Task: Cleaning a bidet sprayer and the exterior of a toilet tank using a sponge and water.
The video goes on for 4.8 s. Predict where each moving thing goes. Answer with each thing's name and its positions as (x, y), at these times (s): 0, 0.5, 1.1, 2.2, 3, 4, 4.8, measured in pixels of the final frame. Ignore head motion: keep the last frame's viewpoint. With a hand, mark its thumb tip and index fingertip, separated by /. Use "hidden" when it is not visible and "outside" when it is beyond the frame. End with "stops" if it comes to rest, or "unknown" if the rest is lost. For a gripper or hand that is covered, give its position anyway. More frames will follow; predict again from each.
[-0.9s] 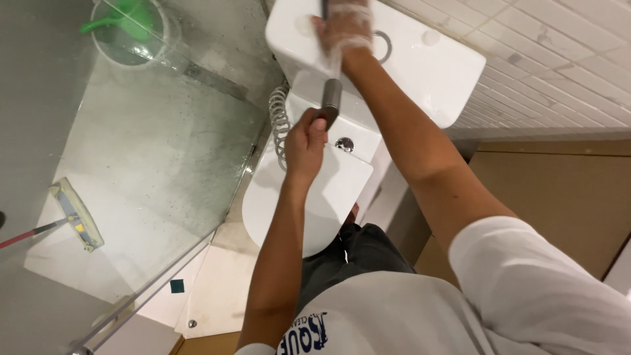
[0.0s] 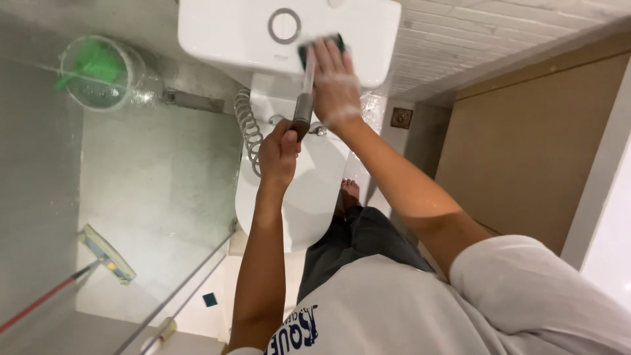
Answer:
metal bidet sprayer with coiled hose: (302, 116) (337, 117) (355, 134) (357, 145) (349, 135) (341, 138) (370, 120)
dark green scouring sponge: (321, 49) (356, 60) (360, 39) (354, 66) (341, 77) (340, 93) (354, 54)
left hand: (294, 127)/(300, 135) (337, 131)/(325, 135) (360, 139)/(341, 142) (365, 150)/(343, 153) (351, 141)/(333, 140) (342, 150)/(324, 144) (367, 130)/(349, 123)
right hand: (319, 80)/(318, 39) (357, 68)/(349, 57) (360, 59)/(372, 35) (348, 85)/(350, 63) (343, 85)/(345, 68) (343, 107)/(335, 102) (357, 70)/(354, 60)

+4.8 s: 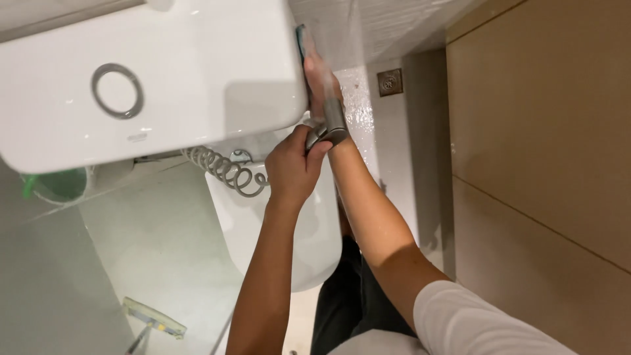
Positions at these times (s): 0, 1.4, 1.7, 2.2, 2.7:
metal bidet sprayer with coiled hose: (333, 123) (216, 177) (144, 140) (152, 118) (113, 159)
dark green scouring sponge: (302, 42) (255, 55) (104, 24) (154, 23) hidden
left hand: (331, 139)/(313, 135) (214, 194)/(233, 190) (143, 165)/(183, 156) (137, 148)/(189, 134) (110, 175)/(159, 164)
right hand: (310, 60)/(307, 47) (259, 89)/(244, 50) (131, 71)/(98, 28) (164, 49)/(139, 21) (77, 41)/(97, 25)

